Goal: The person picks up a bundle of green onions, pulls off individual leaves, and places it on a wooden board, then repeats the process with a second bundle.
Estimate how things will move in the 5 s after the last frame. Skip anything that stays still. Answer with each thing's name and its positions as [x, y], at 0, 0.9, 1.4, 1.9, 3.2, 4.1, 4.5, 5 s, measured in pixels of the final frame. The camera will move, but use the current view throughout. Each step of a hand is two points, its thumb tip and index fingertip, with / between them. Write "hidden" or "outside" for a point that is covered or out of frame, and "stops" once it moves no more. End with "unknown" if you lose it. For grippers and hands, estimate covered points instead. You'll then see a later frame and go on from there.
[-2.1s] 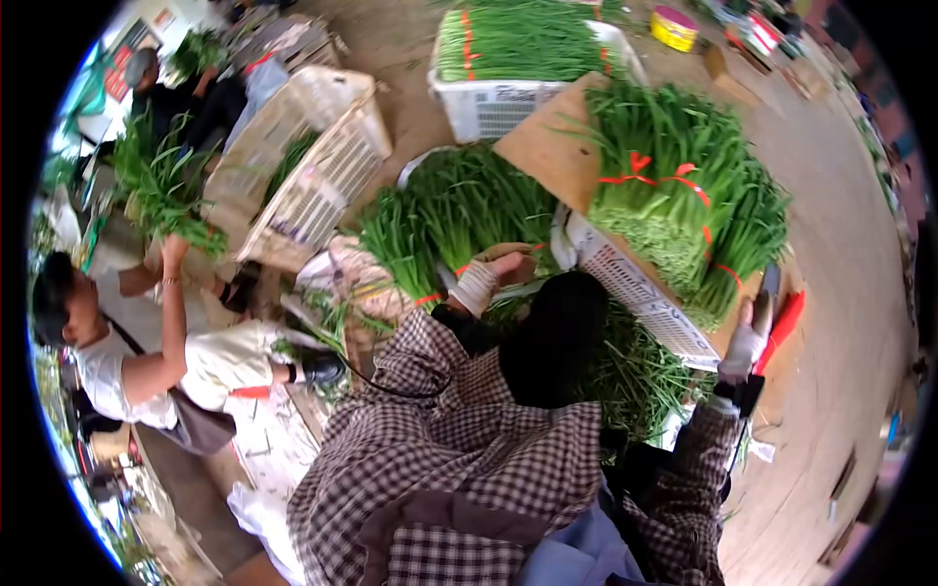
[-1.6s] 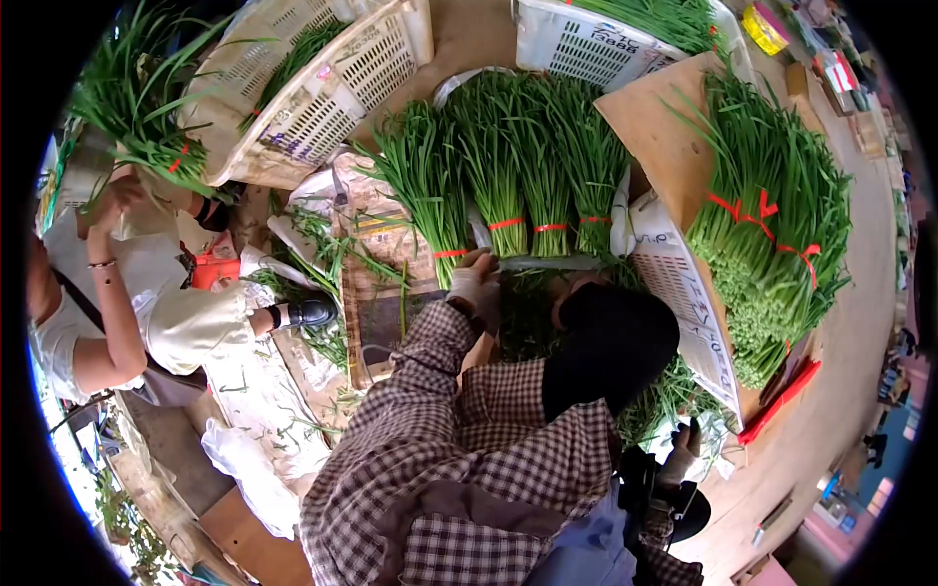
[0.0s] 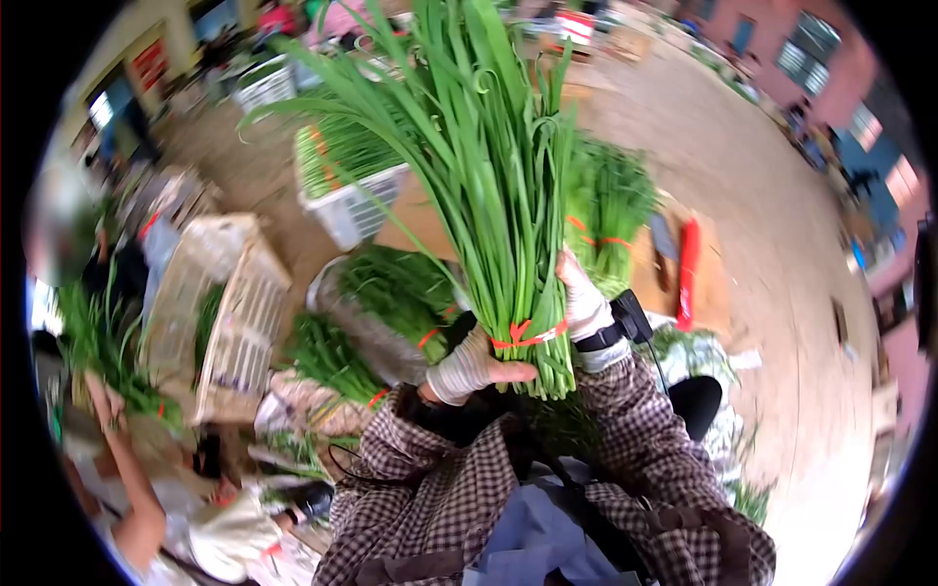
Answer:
green onion bundle with red tie: [491, 198] [733, 219] [760, 208] [693, 312] [570, 233] [598, 254] [606, 238] [605, 251]
left hand: [531, 369]/[527, 302] [693, 259]/[687, 218] [742, 260]/[725, 195] [618, 350]/[621, 292] [585, 351]/[585, 313] [587, 369]/[587, 322] [597, 358]/[578, 305] [592, 351]/[577, 307]
right hand: [560, 258]/[530, 223] [696, 260]/[696, 251] [722, 265]/[714, 257] [717, 292]/[692, 273] [636, 319]/[652, 298] [670, 220]/[668, 210] [631, 331]/[626, 304] [603, 221]/[612, 208]

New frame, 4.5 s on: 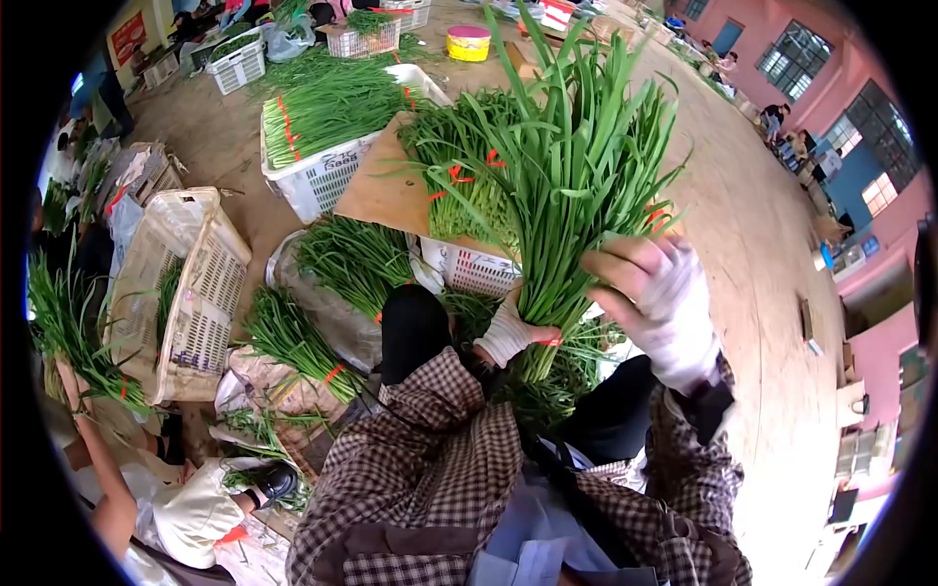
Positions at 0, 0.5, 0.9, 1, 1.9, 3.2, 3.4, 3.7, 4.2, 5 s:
green onion bundle with red tie: [572, 212] [569, 225] [559, 221] [560, 224] [596, 226] [579, 232] [573, 234] [598, 248] [577, 237] [599, 261]
left hand: [559, 331]/[541, 279] [554, 324]/[540, 280] [546, 333]/[551, 293] [546, 335]/[550, 296] [568, 338]/[565, 289] [495, 295]/[507, 288] [523, 299]/[525, 280] [531, 302]/[536, 285] [523, 296]/[508, 271] [526, 304]/[523, 286]
right hand: [597, 295]/[592, 267] [570, 186]/[580, 175] [623, 342]/[615, 316] [631, 309]/[631, 288] [592, 311]/[614, 276] [660, 399]/[665, 377] [704, 294]/[714, 275] [673, 247]/[678, 235] [641, 382]/[629, 340] [666, 248]/[669, 232]

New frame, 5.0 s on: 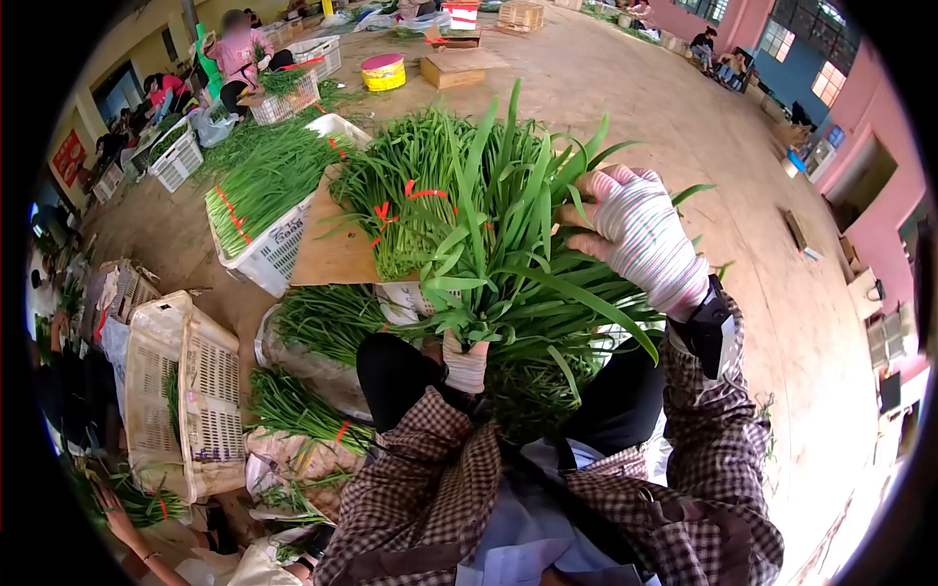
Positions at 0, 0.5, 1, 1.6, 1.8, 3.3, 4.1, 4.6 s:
green onion bundle with red tie: [539, 256] [544, 262] [549, 265] [495, 231] [530, 216] [519, 239] stops
left hand: [479, 322]/[472, 305] [481, 326]/[474, 311] [482, 323]/[468, 310] [477, 255]/[504, 248] [497, 256]/[519, 252] [512, 297]/[506, 274] [490, 308]/[495, 290] [482, 308]/[498, 298]
right hand: [579, 231]/[577, 214] [608, 204]/[611, 177] [743, 203]/[720, 196] [562, 330]/[566, 262] [559, 318]/[562, 265] [608, 340]/[621, 297] [572, 259]/[575, 217] [575, 254]/[576, 246]

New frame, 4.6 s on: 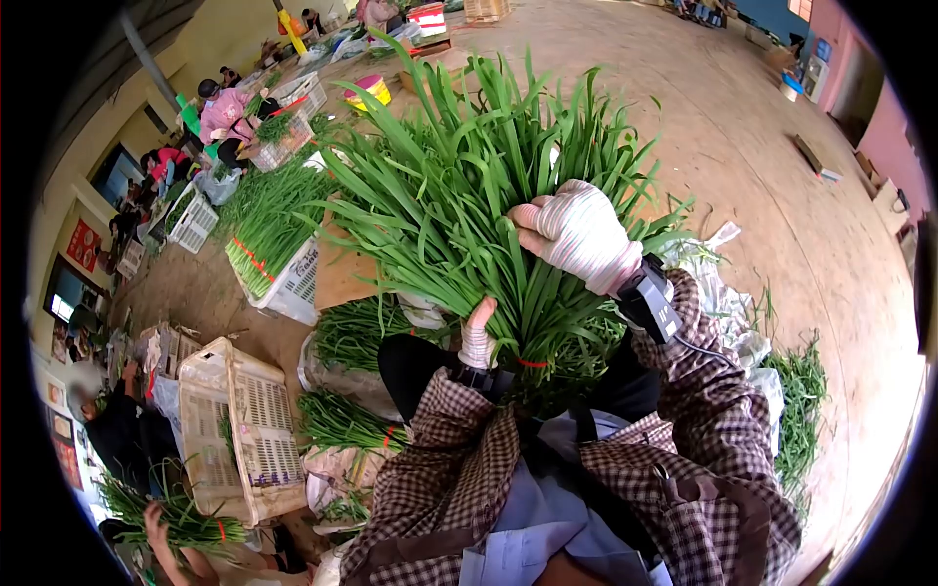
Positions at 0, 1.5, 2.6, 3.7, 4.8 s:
green onion bundle with red tie: [506, 220] [505, 253] [470, 218] [331, 93] [338, 234]
left hand: [477, 295]/[494, 284] [497, 300]/[497, 280] [459, 284]/[463, 264] [274, 241]/[288, 235] [364, 272]/[340, 265]
right hand: [523, 225]/[523, 216] [375, 141]/[376, 131] [529, 348]/[525, 286] [330, 100]/[326, 122] [374, 275]/[370, 279]

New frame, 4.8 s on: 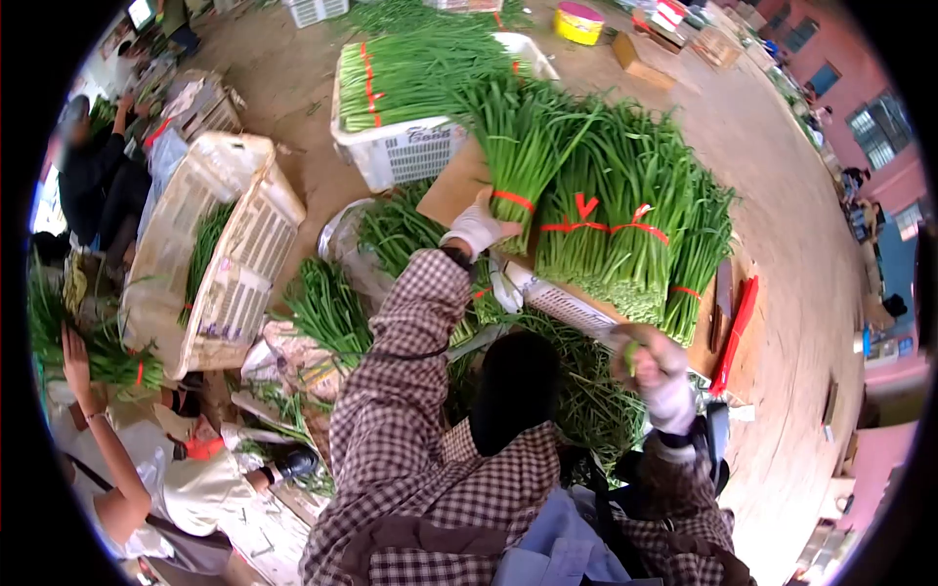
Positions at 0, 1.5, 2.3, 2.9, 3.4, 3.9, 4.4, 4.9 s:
green onion bundle with red tie: [403, 242] [565, 364] [783, 410] [740, 280] [760, 313] [689, 277] [694, 277] [695, 315]
left hand: [519, 226]/[489, 187] [346, 330]/[384, 325] [728, 496]/[783, 418] [703, 347]/[711, 315] [801, 419]/[815, 364] [684, 424]/[697, 386] [674, 417]/[689, 391] [665, 425]/[677, 396]
right hand: [638, 349]/[613, 331] [609, 420]/[617, 402] [765, 474]/[774, 442] [750, 360]/[753, 344] [817, 389]/[817, 359] [739, 405]/[776, 362] [730, 496]/[741, 477] [794, 387]/[811, 380]

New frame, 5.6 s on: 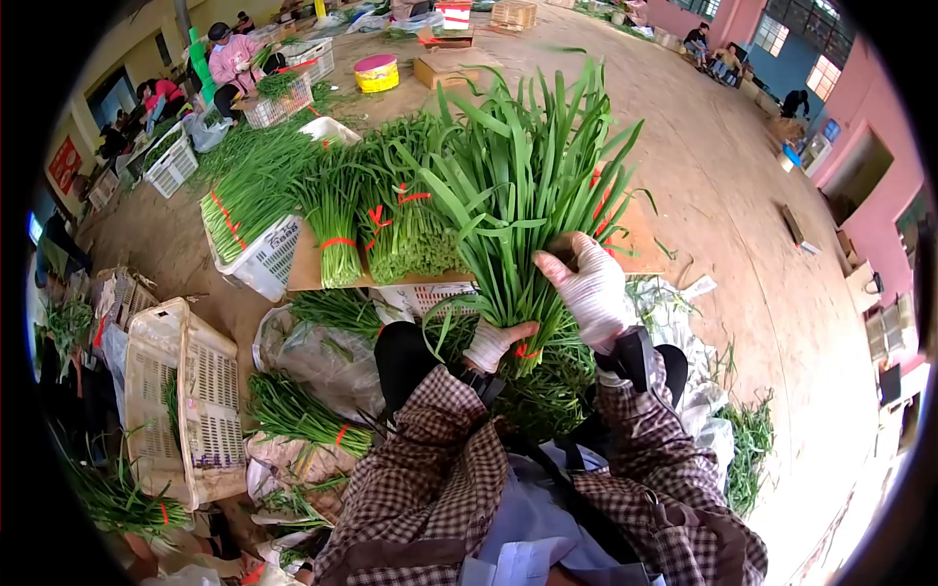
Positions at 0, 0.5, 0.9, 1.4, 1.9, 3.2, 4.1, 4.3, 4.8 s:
green onion bundle with red tie: [531, 220] [530, 236] [530, 236] [546, 240] [528, 238] [593, 198] [599, 249] [599, 255] [594, 126]
left hand: [534, 323]/[522, 291] [533, 327]/[523, 297] [533, 328]/[528, 303] [538, 340]/[530, 301] [521, 341]/[523, 322] [577, 325]/[571, 285] [574, 351]/[554, 292] [579, 333]/[555, 286] [581, 203]/[508, 112]
right hand: [539, 258]/[555, 249] [554, 262]/[557, 265] [611, 383]/[591, 372] [550, 269]/[554, 262] [693, 253]/[697, 238] [556, 354]/[594, 291] [593, 341]/[577, 319] [603, 358]/[582, 331] [611, 191]/[577, 184]

